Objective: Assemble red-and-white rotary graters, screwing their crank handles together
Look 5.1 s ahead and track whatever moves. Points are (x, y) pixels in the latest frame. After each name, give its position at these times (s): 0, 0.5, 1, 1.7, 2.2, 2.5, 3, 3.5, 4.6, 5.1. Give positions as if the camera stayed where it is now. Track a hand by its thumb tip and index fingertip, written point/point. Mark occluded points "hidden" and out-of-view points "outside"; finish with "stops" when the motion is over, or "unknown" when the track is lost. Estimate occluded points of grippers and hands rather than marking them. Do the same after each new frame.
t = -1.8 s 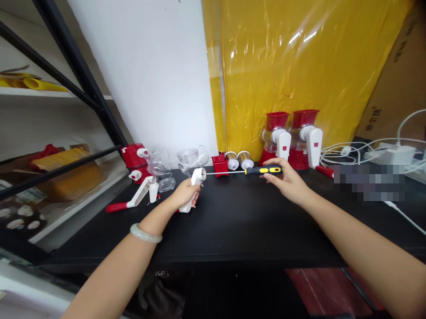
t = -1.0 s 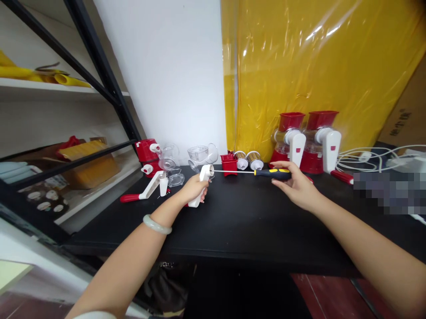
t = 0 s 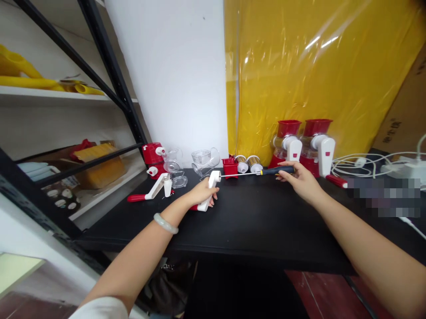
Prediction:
black and yellow screwdriver: (266, 172) (267, 168) (267, 169) (264, 170) (267, 168) (270, 163) (269, 165) (268, 165) (265, 167) (265, 171)
white crank handle with red grip: (208, 192) (213, 187) (211, 187) (210, 187) (210, 187) (210, 183) stops
left hand: (218, 189)/(216, 183) (220, 185)/(219, 181) (218, 185)/(218, 181) (217, 185)/(217, 180) (217, 186)/(217, 181) (217, 183)/(216, 177) (218, 180)/(216, 172) stops
right hand: (278, 172)/(279, 166) (277, 158)/(280, 166) (275, 168)/(276, 165) (272, 172)/(274, 167) (277, 165)/(280, 166) (283, 162)/(285, 158) (280, 164)/(283, 160) (277, 168)/(280, 161) (276, 171)/(276, 164) (277, 166)/(278, 173)

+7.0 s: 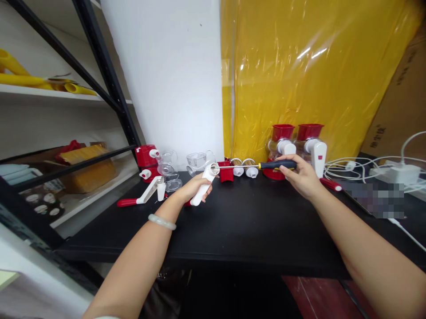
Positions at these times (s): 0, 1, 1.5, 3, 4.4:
black and yellow screwdriver: (264, 166) (262, 169) (263, 170) (261, 172) (260, 176)
left hand: (212, 183)/(218, 176) (213, 187)/(211, 180) stops
right hand: (278, 168)/(278, 160) (274, 174)/(273, 168) (274, 175)/(272, 169) (269, 176)/(269, 169) (269, 171)/(272, 179)

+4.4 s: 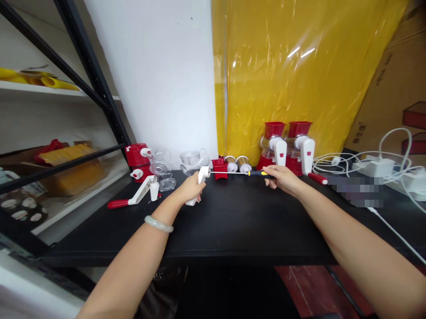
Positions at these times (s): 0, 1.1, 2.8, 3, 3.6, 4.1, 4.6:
black and yellow screwdriver: (254, 173) (253, 179) (254, 183) stops
red grater base: (137, 155) (137, 155) (119, 145) (113, 136) (218, 197) (223, 196) (221, 198)
clear plastic grater housing: (194, 159) (194, 159) (194, 159) (189, 165) (218, 128) (236, 145) (220, 152)
left hand: (204, 186)/(204, 179) (205, 192)/(200, 189) (126, 146)/(99, 140) (121, 145)/(90, 132) (216, 200)/(209, 177) (225, 198)/(213, 182) (223, 168)/(208, 152)
right hand: (262, 168)/(265, 175) (261, 177)/(261, 176) (195, 162)/(192, 148) (181, 170)/(180, 151) (235, 117)/(236, 115) (259, 141)/(253, 149) (233, 167)/(240, 162)

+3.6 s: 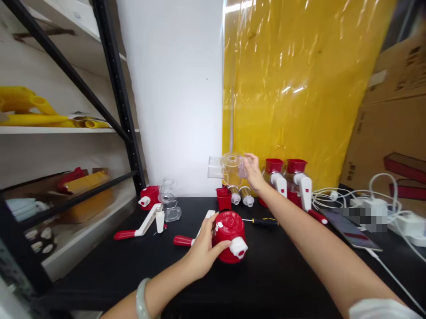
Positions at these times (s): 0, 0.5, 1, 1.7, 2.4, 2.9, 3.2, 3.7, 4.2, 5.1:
clear plastic grater housing: (228, 167) (244, 185) (231, 192) (240, 193) (237, 198) (237, 199) (236, 199) (233, 201) (231, 201) (236, 202)
left hand: (227, 239)/(219, 213) (234, 234)/(222, 217) (234, 208)/(220, 189) (229, 218)/(237, 195) (241, 235)/(231, 205) (240, 237)/(232, 207) (240, 236)/(233, 210) (239, 236)/(239, 214) (238, 234)/(236, 210) (238, 234)/(235, 211)
right hand: (244, 161)/(244, 156) (265, 184)/(259, 189) (243, 207)/(248, 200) (243, 179)/(240, 160) (237, 188)/(234, 169) (238, 193)/(231, 173) (240, 193)/(229, 175) (239, 191)/(219, 182) (241, 189)/(219, 185) (231, 191)/(230, 179)

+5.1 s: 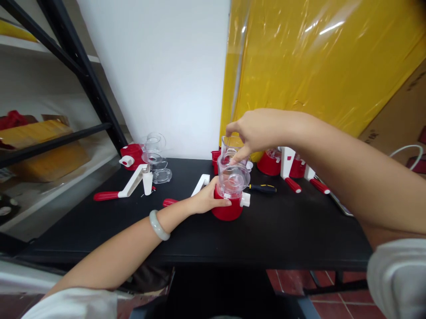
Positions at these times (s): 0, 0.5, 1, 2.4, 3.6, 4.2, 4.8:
red grater base: (228, 205) (228, 204) (228, 202) (220, 198) (221, 205) stops
metal grater drum: hidden hidden hidden (247, 159) (282, 147) (263, 173) (247, 174)
left hand: (233, 204)/(230, 178) (233, 204)/(232, 178) (238, 206)/(228, 175) (220, 198)/(223, 175) (206, 172)/(200, 141) (219, 180)/(210, 155) (219, 181)/(210, 155)
right hand: (229, 157)/(228, 141) (222, 162)/(233, 143) (224, 159)/(215, 138) (245, 123)/(241, 124) (288, 149)/(283, 149) (277, 175)/(268, 173) (262, 175)/(258, 180)

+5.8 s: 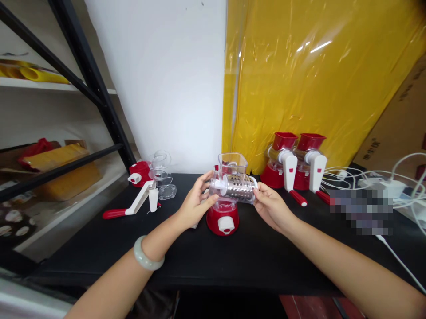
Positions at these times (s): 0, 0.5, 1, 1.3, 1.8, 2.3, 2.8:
white crank handle with red grip: (196, 224) (196, 224) (198, 212) (188, 199) (189, 199) (193, 190) (194, 187)
metal grater drum: (238, 186) (230, 186) (230, 187) (230, 187) (229, 195) (229, 191) (227, 191)
left hand: (217, 195)/(213, 172) (214, 197)/(205, 168) (208, 207)/(204, 205) (195, 198)/(192, 193) (195, 203)/(191, 185) (197, 201)/(189, 174) (197, 197)/(189, 173)
right hand: (254, 189)/(254, 194) (240, 201)/(233, 186) (242, 197)/(231, 184) (242, 196)/(232, 183) (241, 209)/(231, 193) (240, 204)/(230, 191) (238, 206)/(227, 189)

